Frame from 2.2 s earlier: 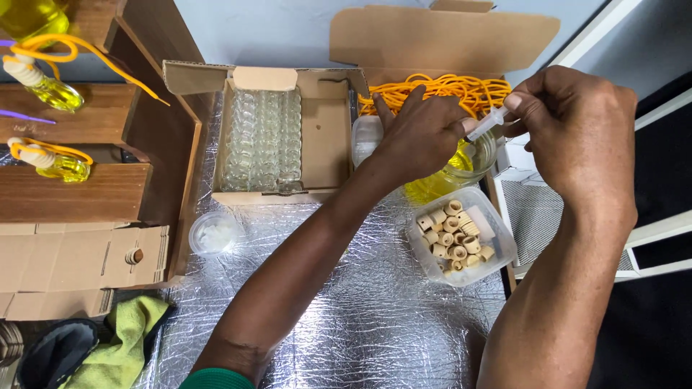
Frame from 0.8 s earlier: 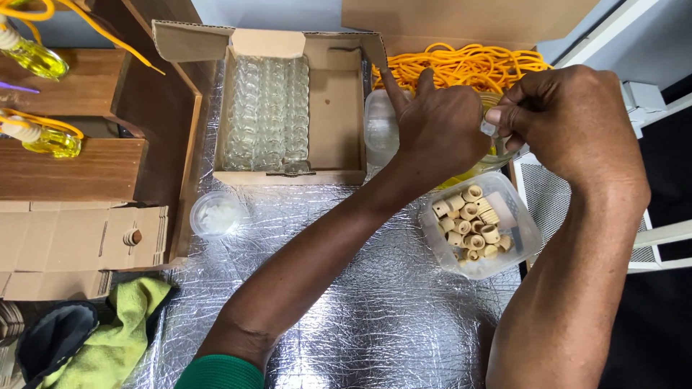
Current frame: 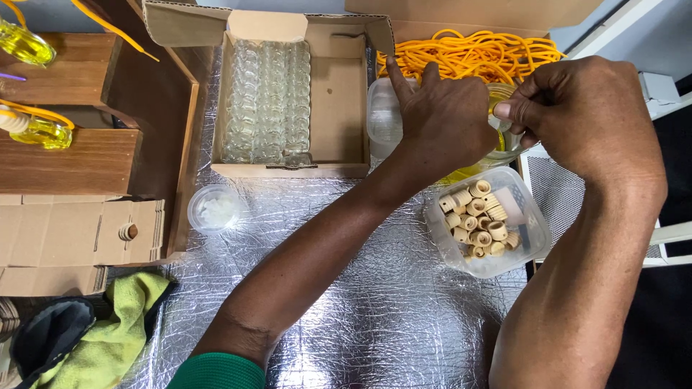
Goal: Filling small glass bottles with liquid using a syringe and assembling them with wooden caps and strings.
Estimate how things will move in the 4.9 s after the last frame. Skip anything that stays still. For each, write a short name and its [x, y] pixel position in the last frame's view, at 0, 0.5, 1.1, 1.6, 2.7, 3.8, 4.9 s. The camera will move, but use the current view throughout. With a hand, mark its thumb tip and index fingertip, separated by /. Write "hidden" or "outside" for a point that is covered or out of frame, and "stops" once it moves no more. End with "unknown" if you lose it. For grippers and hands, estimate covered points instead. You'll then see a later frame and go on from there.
clear plastic syringe: [500, 126] [518, 107] [547, 95] [576, 69] [382, 197] [376, 216] [372, 216]
small glass bottle of yellow liquid: hidden hidden hidden hidden [333, 218] [340, 229] [344, 231]
left hand: [485, 131]/[472, 118] [522, 111]/[494, 127] [524, 112]/[516, 113] [545, 106]/[538, 81] [345, 230]/[338, 213] [351, 240]/[354, 221] [354, 244]/[351, 220]
right hand: [498, 103]/[515, 123] [543, 84]/[554, 82] [593, 58]/[591, 70] [575, 62]/[610, 33] [390, 188]/[421, 145] [378, 215]/[414, 198] [368, 220]/[395, 191]

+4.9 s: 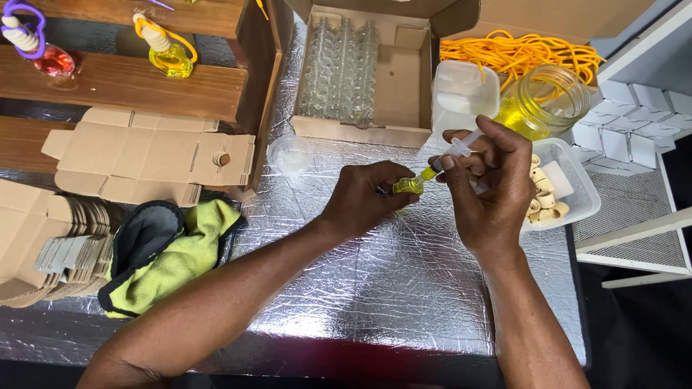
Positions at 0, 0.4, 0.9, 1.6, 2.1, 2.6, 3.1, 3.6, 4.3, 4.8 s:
clear plastic syringe: [453, 153] [447, 153] [446, 153] [444, 154] [443, 155] [442, 155] [441, 156] [440, 157] [442, 156] [526, 105]
right hand: [448, 159]/[480, 128] [439, 161]/[478, 121] [440, 160]/[478, 124] [439, 161]/[474, 125] [439, 159]/[473, 127] [440, 160]/[468, 130] [440, 160]/[465, 132] [439, 162]/[461, 138] [443, 162]/[464, 131] [530, 96]/[577, 62]

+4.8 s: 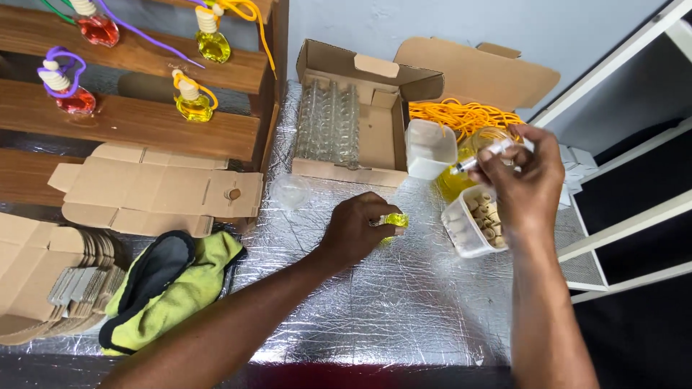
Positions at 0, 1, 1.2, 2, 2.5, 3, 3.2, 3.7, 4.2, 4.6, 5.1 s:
left hand: [399, 231]/[400, 216] [394, 235]/[396, 226] [395, 234]/[395, 224] [392, 238]/[386, 230] [393, 238]/[387, 231] [380, 231]/[376, 223] [391, 232]/[388, 221] [395, 230]/[393, 217] [395, 226]/[395, 212] [389, 224]/[394, 210] [390, 222]/[390, 208]
right hand: [486, 150]/[514, 128] [444, 165]/[432, 153] [339, 196]/[329, 196] [284, 192]/[287, 196] [279, 192]/[279, 195] [283, 194]/[281, 195] [281, 190]/[281, 191] [313, 165]/[306, 158] [400, 202]/[401, 192] [397, 206]/[398, 182] [394, 208]/[396, 186]

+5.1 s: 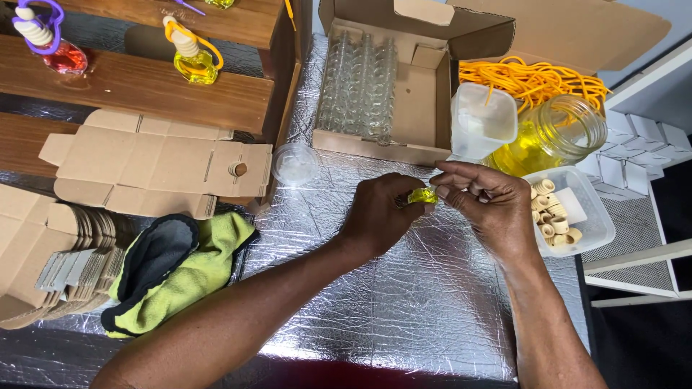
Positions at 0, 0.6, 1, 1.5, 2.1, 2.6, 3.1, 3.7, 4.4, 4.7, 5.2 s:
small glass bottle of yellow liquid: [422, 196] [420, 195] [419, 195] [412, 193] [408, 187] [413, 186] [422, 194] [433, 193] [425, 184] [423, 184] [424, 191]
small translucent plastic stopper: [434, 188] [433, 185] [429, 186] [421, 188] [417, 179] [414, 173] [427, 178] [441, 180] [435, 173] [432, 173] [429, 175]
left hand: [426, 207]/[427, 191] [424, 204]/[427, 191] [427, 202]/[425, 189] [423, 201]/[419, 190] [423, 192]/[416, 179] [420, 184]/[419, 175] [418, 180]/[429, 170] [428, 193]/[430, 178] [428, 192]/[430, 174] [425, 192]/[421, 169] [426, 189]/[421, 157]
right hand: [432, 192]/[437, 164] [444, 188]/[437, 170] [442, 187]/[432, 172] [433, 188]/[420, 180] [430, 188]/[418, 180] [417, 215]/[417, 163] [417, 204]/[431, 175] [430, 201]/[447, 173] [426, 198]/[437, 167] [424, 199]/[436, 166] [418, 206]/[432, 170]

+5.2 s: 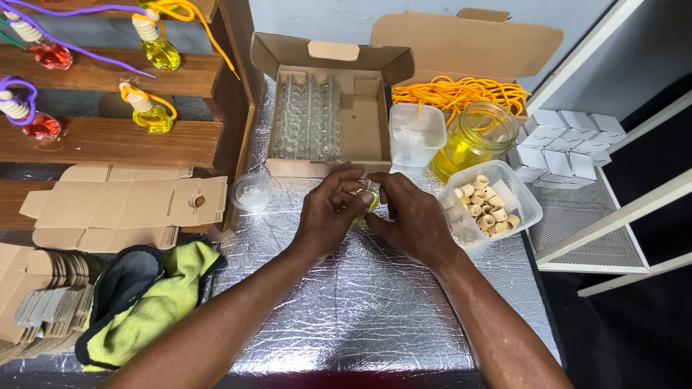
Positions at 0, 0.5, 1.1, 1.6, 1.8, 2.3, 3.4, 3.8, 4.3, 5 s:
small glass bottle of yellow liquid: [368, 199] [360, 189] [363, 192] [367, 213] [365, 222] [369, 209] [383, 231] [366, 208] [382, 223] [371, 206]
small translucent plastic stopper: [370, 185] [361, 173] hidden hidden hidden hidden hidden hidden hidden hidden
left hand: [369, 197]/[363, 170] [362, 196]/[357, 165] [376, 204]/[372, 174] [368, 218]/[381, 199] [372, 230]/[378, 214] [365, 221]/[367, 218] [380, 237]/[386, 231] [368, 214]/[372, 206] [378, 225]/[383, 228] [369, 213]/[375, 206]
right hand: [364, 214]/[369, 179] [367, 216]/[366, 168] [399, 195]/[382, 159] [406, 184]/[393, 153] [408, 182]/[396, 152] [408, 183]/[394, 154] [403, 186]/[388, 155] [403, 185]/[388, 155] [405, 184]/[390, 155] [403, 186]/[386, 162]

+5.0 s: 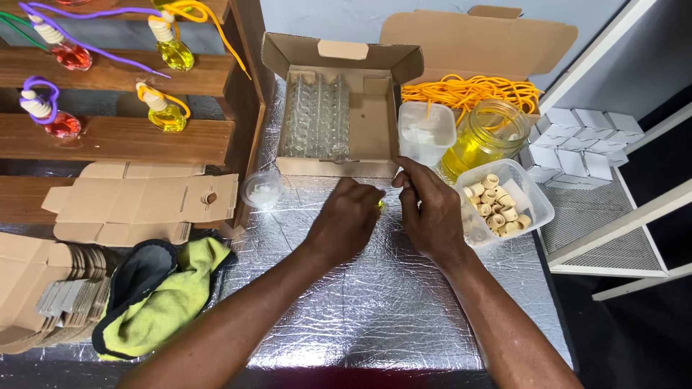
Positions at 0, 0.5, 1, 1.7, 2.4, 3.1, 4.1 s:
small glass bottle of yellow liquid: [378, 203] [375, 219] [383, 213] [377, 205] [373, 207] [369, 209] [386, 215]

